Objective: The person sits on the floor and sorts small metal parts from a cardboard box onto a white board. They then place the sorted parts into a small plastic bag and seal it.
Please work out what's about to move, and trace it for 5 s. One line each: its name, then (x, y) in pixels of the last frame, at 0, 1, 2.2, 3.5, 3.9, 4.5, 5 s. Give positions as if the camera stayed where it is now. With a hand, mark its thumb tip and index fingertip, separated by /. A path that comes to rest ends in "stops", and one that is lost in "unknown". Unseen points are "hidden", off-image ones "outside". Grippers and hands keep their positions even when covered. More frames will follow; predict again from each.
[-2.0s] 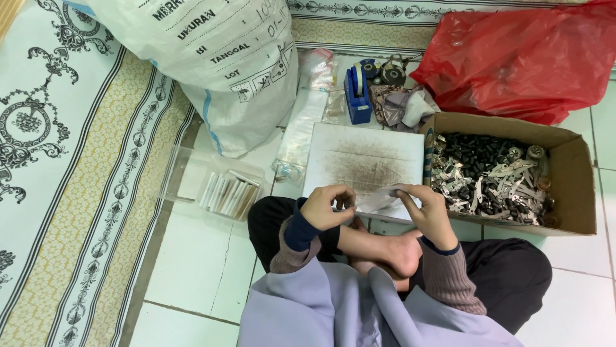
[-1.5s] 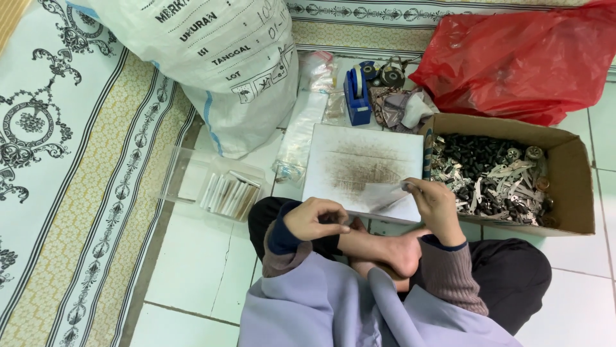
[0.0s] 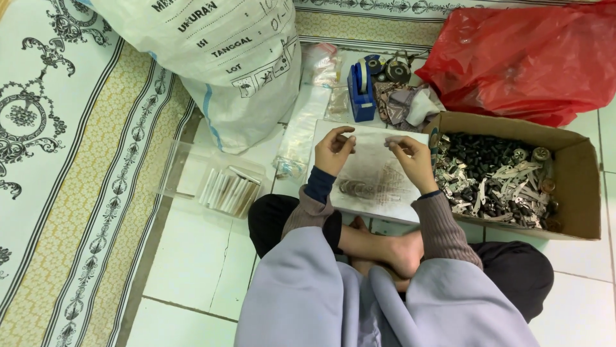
small clear plastic bag of dark parts: (370, 169) (377, 185) (380, 190) (378, 187) (382, 182) (390, 192) (391, 191)
left hand: (354, 138)/(354, 130) (384, 177)/(383, 161) (384, 183)/(386, 179) (375, 170)/(369, 167) (364, 164)/(362, 160) (367, 177)/(365, 181) (376, 190)/(375, 147)
right hand: (390, 142)/(386, 141) (390, 171)/(385, 167) (391, 181)/(387, 176) (396, 179)/(394, 172) (410, 173)/(407, 164) (426, 182)/(418, 184) (424, 184)/(418, 186)

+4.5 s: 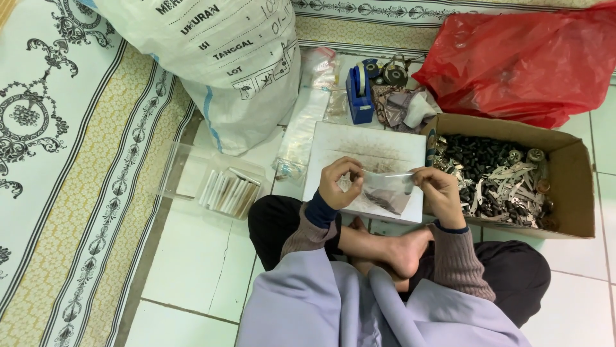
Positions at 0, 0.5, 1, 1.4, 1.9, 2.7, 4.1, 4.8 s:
small clear plastic bag of dark parts: (387, 192) (388, 191) (390, 185) (386, 187) stops
left hand: (365, 177)/(363, 181) (373, 190)/(372, 147) (377, 175)/(377, 170) (370, 176)/(379, 172) (372, 181)/(375, 177) (372, 169)/(363, 163) (381, 179)/(379, 163) (377, 181)/(376, 176)
right hand: (422, 183)/(415, 184) (420, 185)/(415, 186) (425, 178)/(413, 157) (406, 179)/(405, 175) (410, 172)/(403, 176) (404, 173)/(400, 169) (396, 174)/(394, 167) (403, 179)/(393, 176)

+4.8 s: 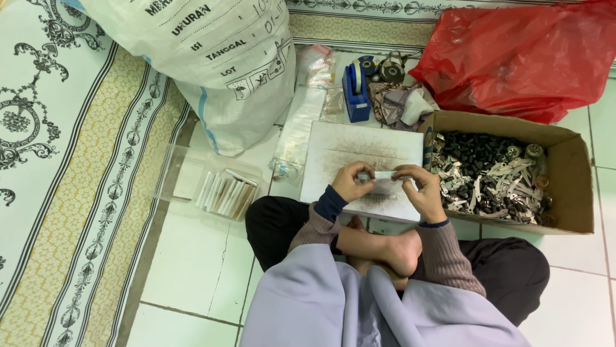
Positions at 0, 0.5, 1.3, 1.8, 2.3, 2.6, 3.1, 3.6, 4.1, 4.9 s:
left hand: (374, 181)/(373, 176) (370, 175)/(371, 169) (373, 176)/(373, 170) (376, 179)/(377, 175) (375, 172)/(377, 165) (377, 175)/(377, 167) (375, 173)/(373, 162) stops

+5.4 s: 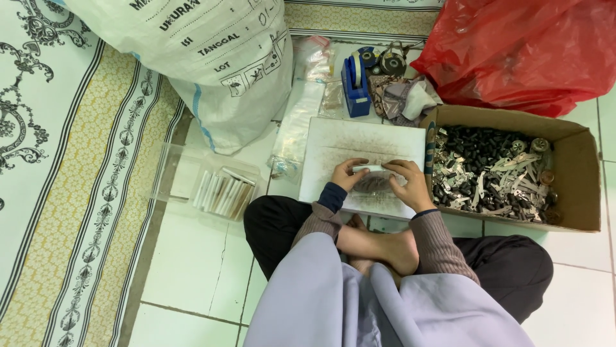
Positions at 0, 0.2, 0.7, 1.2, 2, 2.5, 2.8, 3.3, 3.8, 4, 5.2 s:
small clear plastic bag of dark parts: (374, 180) (375, 180) (374, 180) (372, 182) (356, 177) (335, 163) (332, 158) stops
left hand: (369, 168)/(368, 159) (371, 172)/(371, 161) (362, 168)/(362, 160) (366, 169)/(362, 160) (355, 167)/(353, 165) (327, 150)/(327, 154) (326, 147)/(327, 149) stops
right hand: (390, 174)/(383, 166) (387, 172)/(385, 164) (389, 171)/(388, 167) (385, 179)/(384, 169) (361, 167)/(358, 162) (374, 96)/(378, 95) (364, 89)/(370, 93) (367, 88)/(369, 92) (367, 94)/(369, 92) (367, 96)/(388, 86) (375, 116)/(380, 111)

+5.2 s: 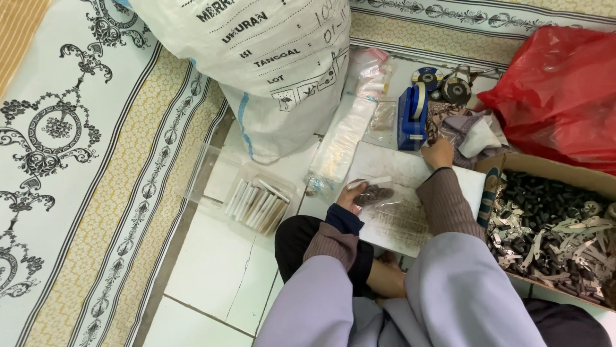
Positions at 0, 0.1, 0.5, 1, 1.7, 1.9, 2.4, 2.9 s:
small clear plastic bag of dark parts: (373, 193) (373, 192) (373, 192) (373, 192) (389, 208) (411, 227) (424, 249) (437, 258)
left hand: (368, 182)/(369, 182) (368, 182)/(369, 181) (368, 182)/(369, 181) (369, 182)/(370, 179) (384, 198)/(382, 200) (407, 218)/(404, 221) (419, 238)/(418, 238) (433, 253)/(431, 255)
right hand: (425, 150)/(432, 145) (424, 146)/(428, 145) (418, 146)/(422, 150) (433, 139)/(439, 139) (433, 218)/(427, 221) (422, 236)/(418, 237) (429, 252)/(423, 253) (437, 256)/(442, 271)

